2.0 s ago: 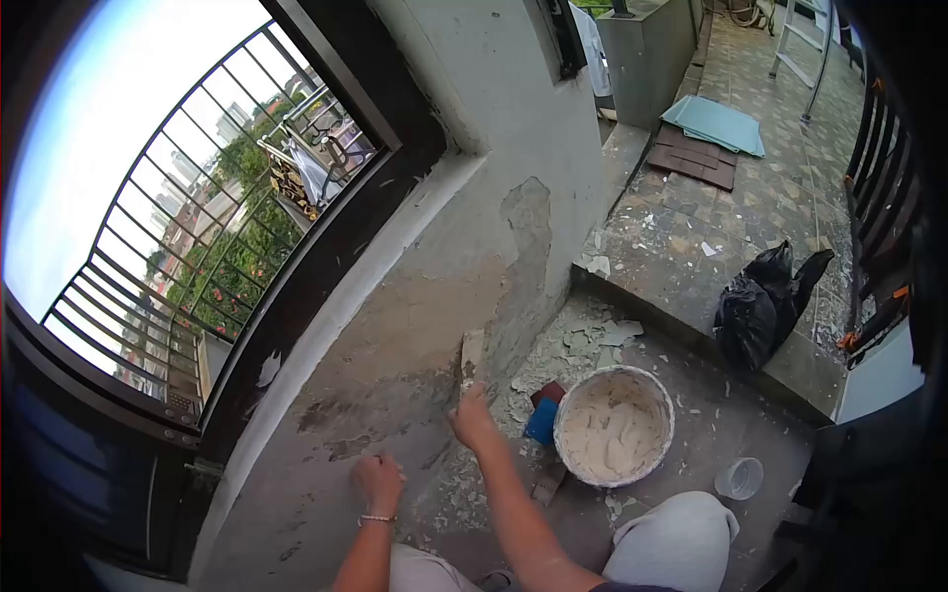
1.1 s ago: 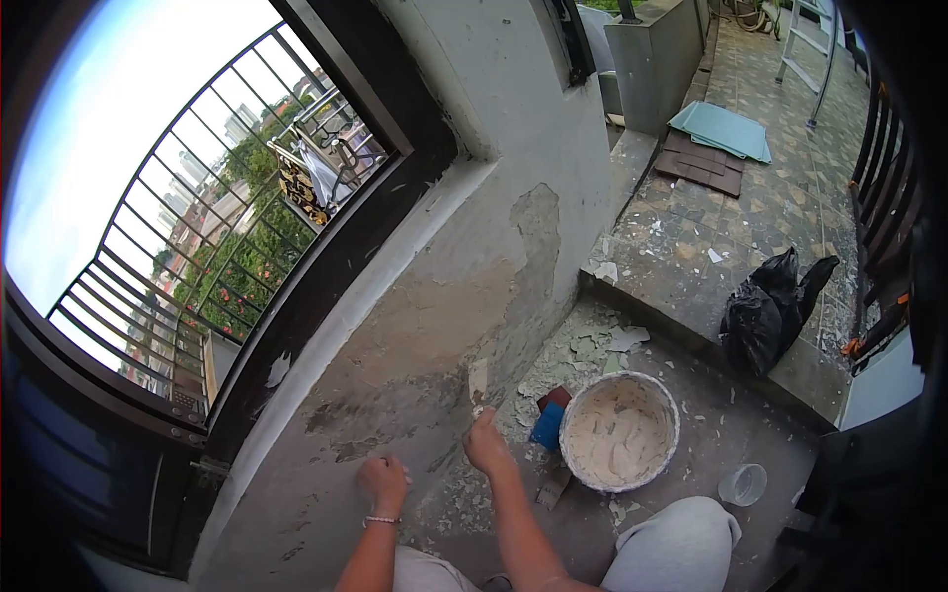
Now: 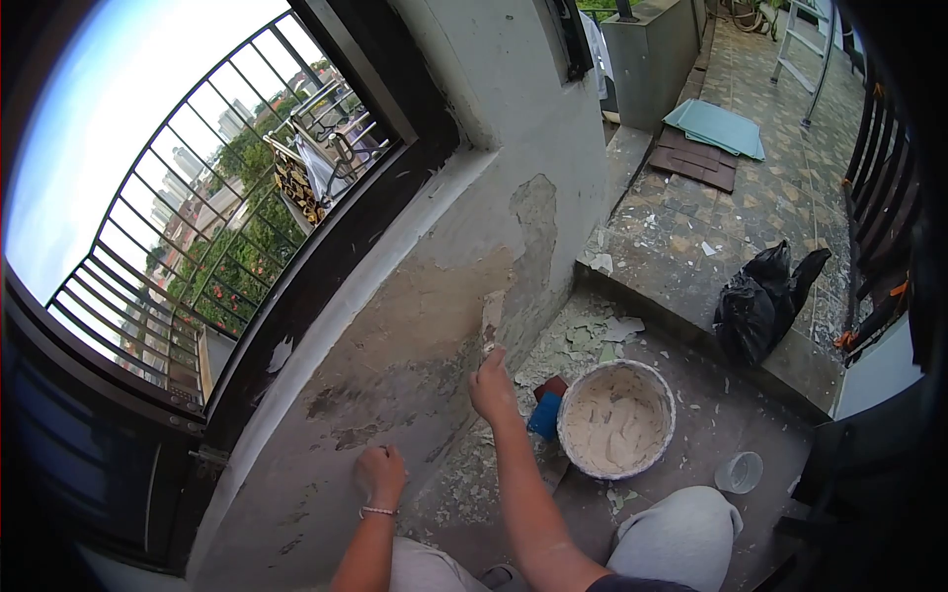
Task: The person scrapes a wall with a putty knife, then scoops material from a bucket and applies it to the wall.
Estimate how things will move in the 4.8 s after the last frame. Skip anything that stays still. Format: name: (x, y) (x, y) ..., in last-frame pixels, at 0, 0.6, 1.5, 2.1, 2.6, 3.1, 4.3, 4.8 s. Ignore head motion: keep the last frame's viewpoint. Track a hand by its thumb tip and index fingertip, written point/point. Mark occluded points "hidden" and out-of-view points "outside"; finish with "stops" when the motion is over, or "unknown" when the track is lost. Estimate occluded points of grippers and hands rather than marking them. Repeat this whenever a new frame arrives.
plaster-covered metal putty knife: (490, 330) (463, 390) (460, 373) (449, 364) (469, 402) (449, 397) (461, 378) (444, 431)
right hand: (476, 375)/(504, 350) (450, 431)/(476, 406) (443, 419)/(474, 393) (435, 406)/(465, 378) (448, 435)/(476, 414) (440, 436)/(466, 409) (442, 420)/(468, 396) (435, 462)/(457, 436)

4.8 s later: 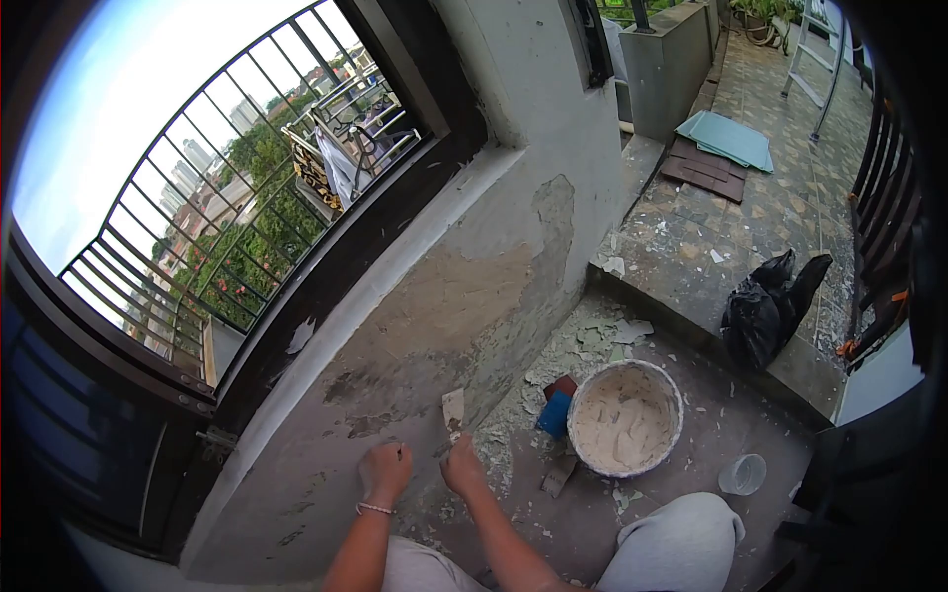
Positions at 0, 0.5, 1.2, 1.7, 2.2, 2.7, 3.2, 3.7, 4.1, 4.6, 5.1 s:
plaster-covered metal putty knife: (455, 425) (479, 338) (470, 333) (457, 420) (447, 350) (446, 396) (423, 399) (425, 357) (411, 393) (446, 357) (410, 423)
left hand: (406, 447)/(400, 456) (406, 448)/(400, 457) (406, 449)/(400, 458) (405, 448)/(399, 456) (406, 448)/(400, 456) (406, 449)/(401, 458) (406, 454)/(402, 459) (410, 456)/(405, 462) (419, 470)/(412, 470) (406, 478)/(405, 485) (405, 479)/(405, 480)
right hand: (445, 455)/(468, 430) (469, 379)/(494, 352) (458, 385)/(486, 356) (447, 456)/(469, 432) (430, 401)/(462, 369) (426, 437)/(456, 412) (408, 440)/(434, 417) (405, 404)/(438, 374) (406, 435)/(428, 407) (431, 397)/(459, 365) (410, 459)/(429, 430)

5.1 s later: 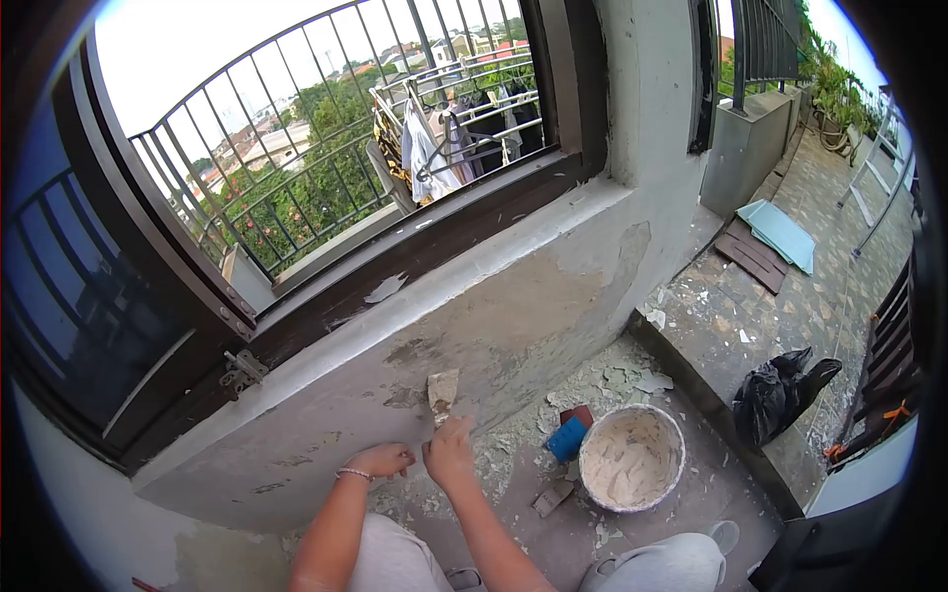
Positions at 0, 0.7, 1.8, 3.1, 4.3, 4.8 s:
plaster-covered metal putty knife: (441, 407) (442, 389) (467, 356) (451, 458) (455, 379) (486, 363)
left hand: (413, 461)/(410, 462) (409, 462)/(407, 464) (399, 447)/(395, 449) stops
right hand: (430, 443)/(458, 418) (428, 431)/(453, 407) (463, 378)/(458, 387) (441, 480)/(462, 473) (456, 397)/(441, 414) (480, 390)/(468, 397)

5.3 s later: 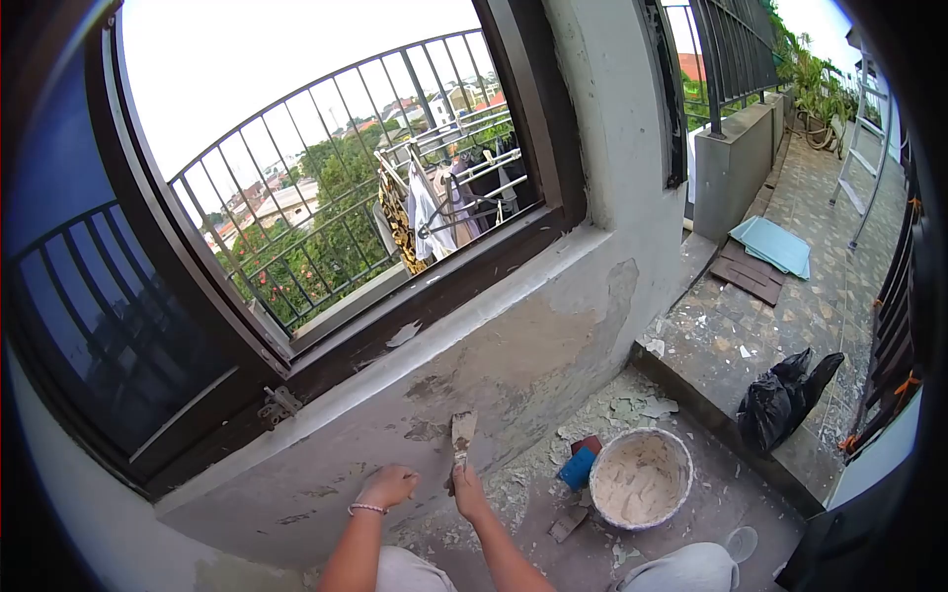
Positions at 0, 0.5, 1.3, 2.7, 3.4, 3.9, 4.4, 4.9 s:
plaster-covered metal putty knife: (461, 445) (494, 365) (515, 398) (632, 434) (645, 497) (625, 411) (535, 396) (559, 380)
left hand: (418, 477)/(414, 484) (417, 478)/(413, 485) (416, 479)/(413, 485) (488, 498)/(485, 487) (502, 447)/(522, 433) (432, 455)/(411, 470) (391, 449)/(385, 455) (387, 451)/(394, 446)
right hand: (456, 466)/(455, 472) (473, 415)/(498, 397) (473, 422)/(497, 418) (668, 441)/(666, 433) (662, 514)/(662, 508) (612, 441)/(625, 431) (511, 432)/(534, 421) (527, 410)/(553, 403)

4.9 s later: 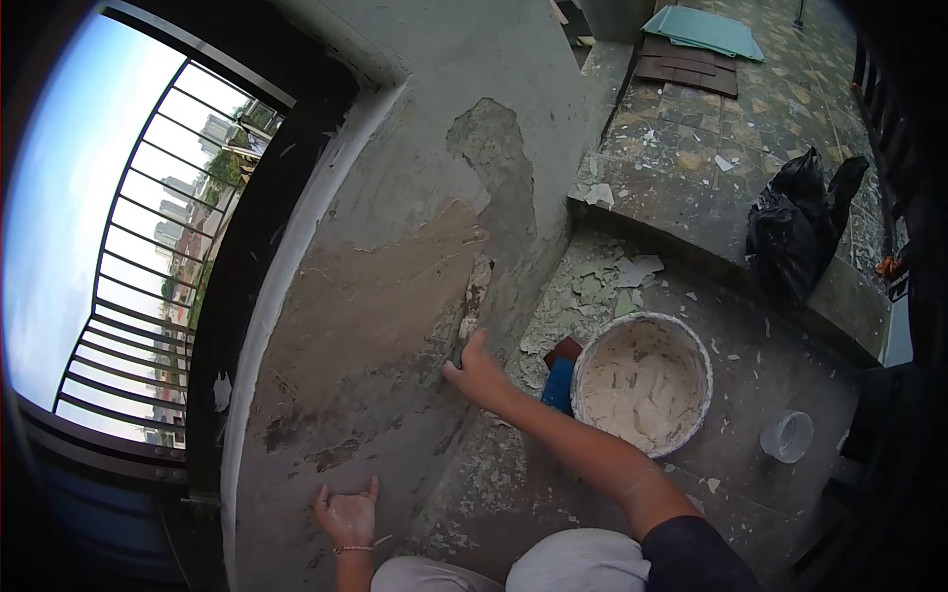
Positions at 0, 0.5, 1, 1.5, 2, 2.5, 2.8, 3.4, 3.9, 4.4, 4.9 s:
plaster-covered metal putty knife: (474, 306) (474, 365) (493, 362) (476, 321) (473, 323) (486, 365) (464, 310) (489, 359) (462, 331) (470, 318) (498, 369)
right hand: (447, 367)/(481, 338) (457, 428)/(487, 392) (502, 401)/(515, 372) (485, 366)/(500, 333) (486, 364)/(490, 334) (504, 398)/(509, 373) (478, 351)/(492, 314) (502, 400)/(513, 369) (485, 371)/(487, 338) (491, 360)/(498, 328) (511, 405)/(520, 378)

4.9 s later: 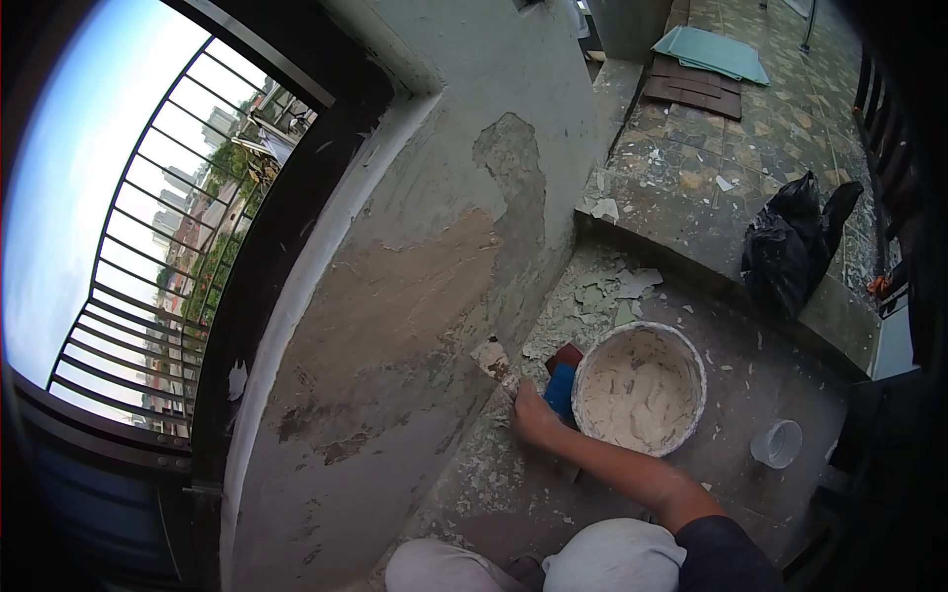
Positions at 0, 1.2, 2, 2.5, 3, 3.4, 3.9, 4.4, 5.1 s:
plaster-covered metal putty knife: (502, 371) (454, 314) (438, 319) (490, 366) (481, 364) (473, 311) (516, 347) (492, 316) (500, 313)
right hand: (513, 407)/(522, 381) (481, 347)/(486, 324) (459, 369)/(473, 330) (496, 406)/(513, 373) (495, 398)/(505, 369) (475, 349)/(494, 311) (519, 386)/(535, 354) (502, 354)/(514, 319) (505, 354)/(520, 320)

